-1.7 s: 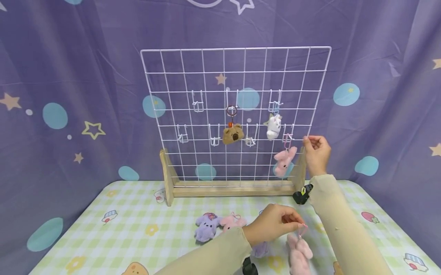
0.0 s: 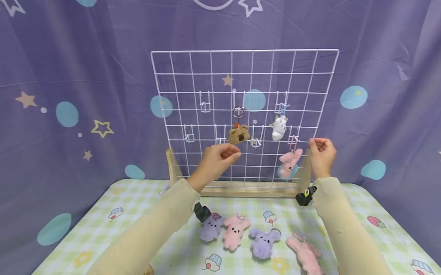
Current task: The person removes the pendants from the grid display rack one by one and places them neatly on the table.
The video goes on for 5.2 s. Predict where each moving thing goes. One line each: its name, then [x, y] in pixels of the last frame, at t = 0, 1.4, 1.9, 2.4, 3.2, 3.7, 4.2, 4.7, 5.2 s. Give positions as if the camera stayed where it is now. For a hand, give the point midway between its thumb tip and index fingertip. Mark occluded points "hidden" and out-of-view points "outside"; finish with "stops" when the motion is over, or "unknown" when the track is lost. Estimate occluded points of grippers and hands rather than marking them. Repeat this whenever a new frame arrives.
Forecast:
brown capybara plush keychain: [239, 136] [240, 136] [239, 136] [236, 133] [241, 139] [248, 158] [257, 178] [260, 194] [268, 215]
left hand: [236, 155] [230, 113] [230, 113] [228, 110] [232, 113] [241, 132] [251, 153] [256, 169] [264, 190]

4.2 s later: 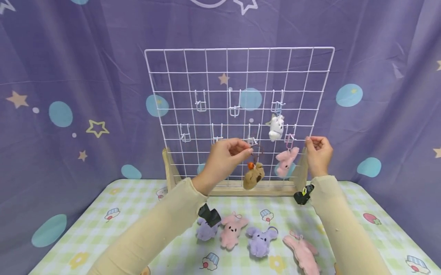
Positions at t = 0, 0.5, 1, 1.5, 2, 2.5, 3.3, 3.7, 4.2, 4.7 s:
brown capybara plush keychain: [254, 177] [257, 193] [265, 213] [273, 233] [280, 256] [287, 264] [277, 259] [278, 256] [281, 252] [280, 249]
left hand: [247, 152] [252, 168] [260, 188] [269, 209] [279, 230] [284, 243] [278, 230] [285, 233] [284, 230] [274, 223]

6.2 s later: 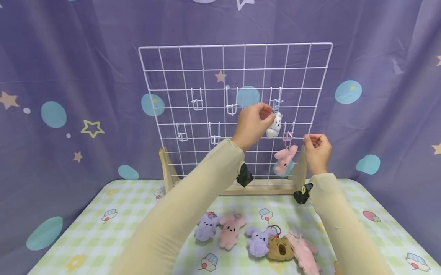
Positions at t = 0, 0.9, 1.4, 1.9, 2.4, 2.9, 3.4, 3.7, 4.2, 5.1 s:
white puppy plush keychain: [274, 126] [276, 125] [281, 129] [279, 152] [256, 183] [223, 207] [216, 241] [218, 263] [217, 262] [215, 259]
left hand: [268, 113] [274, 106] [279, 107] [279, 132] [253, 165] [220, 191] [212, 227] [212, 252] [216, 260] [212, 239]

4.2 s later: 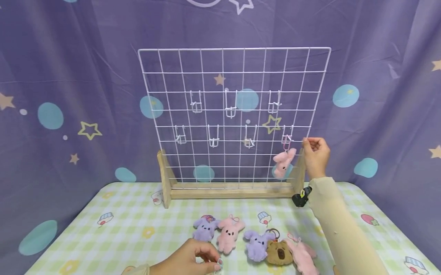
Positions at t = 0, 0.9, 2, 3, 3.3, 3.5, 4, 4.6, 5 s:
left hand: [214, 265] [210, 244] [232, 210] [260, 178] [267, 170] [270, 165] [274, 153] [277, 146] [280, 146]

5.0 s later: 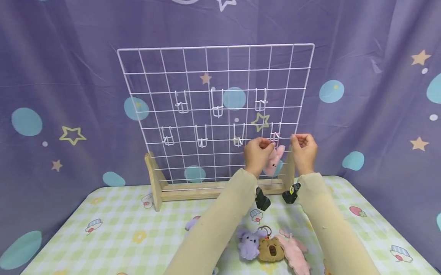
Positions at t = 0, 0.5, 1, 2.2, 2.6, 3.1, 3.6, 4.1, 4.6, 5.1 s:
pink bunny plush keychain: [274, 160] [274, 160] [272, 161] [277, 189] [269, 209] [255, 229] [249, 259] hidden hidden hidden
left hand: [269, 143] [270, 142] [268, 139] [277, 158] [270, 182] [257, 204] [250, 235] [248, 268] outside outside

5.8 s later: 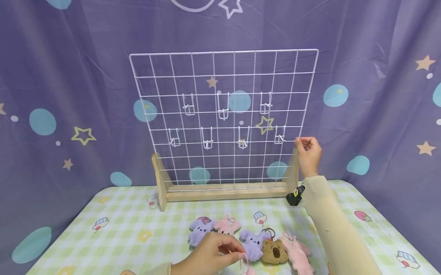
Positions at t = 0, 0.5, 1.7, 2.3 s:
pink bunny plush keychain: [249, 272] [238, 269] [233, 271] [233, 271]
left hand: [240, 254] [233, 245] [227, 247] [221, 247]

